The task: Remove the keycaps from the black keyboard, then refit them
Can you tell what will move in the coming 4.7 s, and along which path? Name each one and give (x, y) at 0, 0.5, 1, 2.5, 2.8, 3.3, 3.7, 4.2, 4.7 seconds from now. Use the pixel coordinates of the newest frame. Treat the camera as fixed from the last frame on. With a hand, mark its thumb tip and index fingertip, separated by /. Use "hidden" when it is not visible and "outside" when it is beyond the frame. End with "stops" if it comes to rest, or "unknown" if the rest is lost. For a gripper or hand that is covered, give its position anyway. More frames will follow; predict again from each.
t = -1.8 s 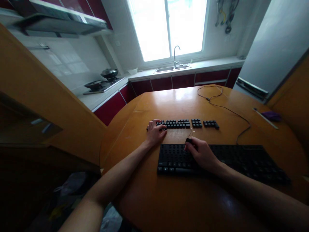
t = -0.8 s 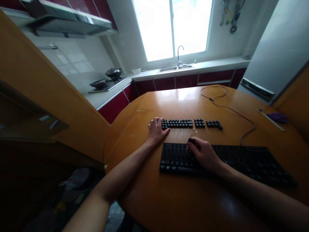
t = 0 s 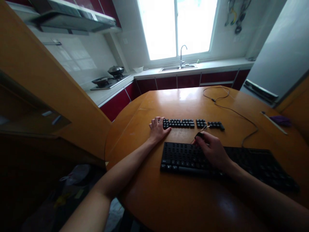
wire keycap puller with black handle: (200, 135) (201, 134) (196, 140) (202, 134) stops
black keycap: hidden hidden hidden (195, 139) (195, 139) (178, 127) (172, 129) (170, 128) hidden
left hand: (170, 128)/(165, 118) (170, 128)/(164, 118) (170, 126)/(166, 118) (194, 147)/(194, 142) (192, 147)/(194, 144) (178, 129)/(179, 127) (174, 130)/(174, 128) (173, 131)/(173, 123) (172, 129)/(172, 122)
right hand: (196, 137)/(195, 143) (197, 137)/(197, 143) (195, 144)/(197, 151) (197, 137)/(196, 139) stops

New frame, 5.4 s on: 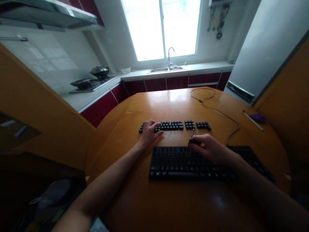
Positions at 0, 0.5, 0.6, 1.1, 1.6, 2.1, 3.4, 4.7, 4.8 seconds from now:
wire keycap puller with black handle: (193, 141) (189, 152) (187, 149) (188, 144) (194, 138) (193, 139) (197, 137) (197, 141) (197, 144)
black keycap: hidden hidden hidden hidden (189, 145) (189, 150) (159, 131) hidden hidden
left hand: (163, 132)/(162, 125) (186, 170)/(186, 160) (188, 172)/(187, 160) (190, 163)/(188, 159) (185, 152)/(188, 149) (187, 155)/(190, 151) (163, 132)/(163, 127) (166, 131)/(163, 120) (168, 131)/(166, 122)
right hand: (190, 146)/(192, 151) (191, 160)/(195, 165) (189, 159)/(190, 163) (186, 149)/(188, 154) (191, 142)/(192, 148) (191, 143)/(193, 150) (193, 138)/(192, 146) (194, 144)/(199, 151) (194, 150)/(202, 156)

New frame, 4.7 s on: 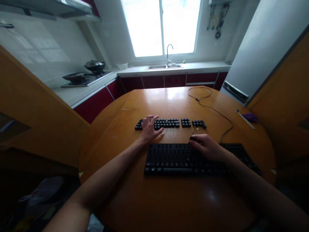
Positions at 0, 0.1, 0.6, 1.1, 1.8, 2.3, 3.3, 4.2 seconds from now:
wire keycap puller with black handle: (192, 138) (192, 141) (188, 145) (191, 136) (193, 134) (193, 135) (193, 135) (195, 144)
black keycap: hidden hidden hidden (185, 146) (170, 130) (163, 129) (160, 129) hidden
left hand: (162, 129)/(159, 117) (164, 129)/(163, 120) (190, 164)/(187, 157) (185, 151)/(185, 144) (172, 133)/(172, 130) (164, 132)/(164, 126) (163, 129)/(163, 128) (173, 138)/(175, 133)
right hand: (189, 142)/(194, 148) (189, 147)/(196, 153) (187, 152)/(189, 157) (188, 140)/(188, 145) (189, 137)/(190, 145) (189, 138)/(189, 145) (189, 137)/(190, 144) (194, 151)/(200, 156)

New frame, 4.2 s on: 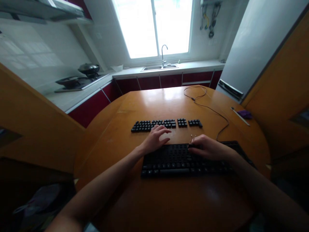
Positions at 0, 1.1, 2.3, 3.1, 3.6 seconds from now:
wire keycap puller with black handle: (191, 144) (192, 132) stops
black keycap: hidden (186, 142) (185, 143) (186, 143) (173, 129)
left hand: (169, 139)/(171, 133) (185, 146)/(185, 141) (184, 146)/(185, 141) (186, 147)/(188, 143) (174, 132)/(174, 129)
right hand: (189, 151)/(196, 156) (188, 135)/(189, 139) (187, 130)/(189, 137) (186, 132)/(189, 139) (187, 133)/(188, 139)

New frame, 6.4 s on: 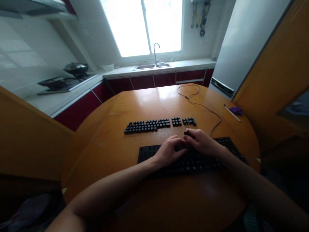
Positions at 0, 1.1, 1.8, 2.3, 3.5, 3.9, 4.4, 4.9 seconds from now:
wire keycap puller with black handle: (187, 133) (188, 128) (188, 128) (187, 128) (190, 142) (188, 135) (190, 127) (188, 127)
black keycap: (185, 146) (182, 139) (159, 129) (156, 129) (159, 129) stops
black keycap: hidden hidden hidden hidden hidden hidden (187, 137) (181, 136)
left hand: (186, 151)/(186, 147) (180, 140)/(181, 137) (161, 131)/(161, 128) (160, 131)/(160, 127) (191, 162)/(190, 155) (190, 152)/(191, 148) (183, 141)/(187, 138) (181, 138)/(181, 135)
right hand: (184, 138)/(187, 143) (183, 130)/(185, 135) (184, 129)/(185, 136) (184, 129)/(184, 136) (193, 152)/(194, 155) (187, 141)/(191, 145) (186, 129)/(188, 134) (183, 129)/(185, 135)

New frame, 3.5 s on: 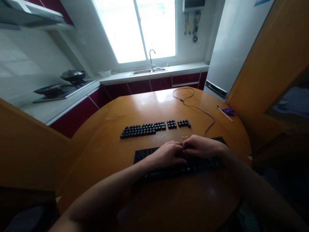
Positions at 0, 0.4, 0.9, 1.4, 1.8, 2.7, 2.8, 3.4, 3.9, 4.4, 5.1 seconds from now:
wire keycap puller with black handle: (184, 144) (182, 137) (183, 129) (181, 130) (185, 127) (187, 125) (190, 123) (197, 117) (192, 121) (192, 123) (190, 126)
black keycap: hidden hidden (180, 139) (174, 138) (158, 132) (156, 131) (156, 130) (158, 133) stops
left hand: (186, 164)/(185, 157) (185, 154)/(185, 150) (177, 144)/(181, 140) (175, 140)/(175, 137) (160, 134)/(160, 132) (158, 133)/(157, 127) (160, 132)/(160, 127) (196, 163)/(193, 157) (197, 161)/(193, 161) (197, 160)/(192, 161) (197, 159)/(192, 158)
right hand: (187, 154)/(188, 157) (181, 143)/(185, 147) (180, 132)/(182, 137) (177, 132)/(179, 138) (181, 127)/(183, 133) (183, 125)/(184, 133) (185, 123)/(185, 131) (192, 116)/(192, 124) (187, 121)/(188, 128) (186, 122)/(188, 128) (185, 126)/(185, 130)

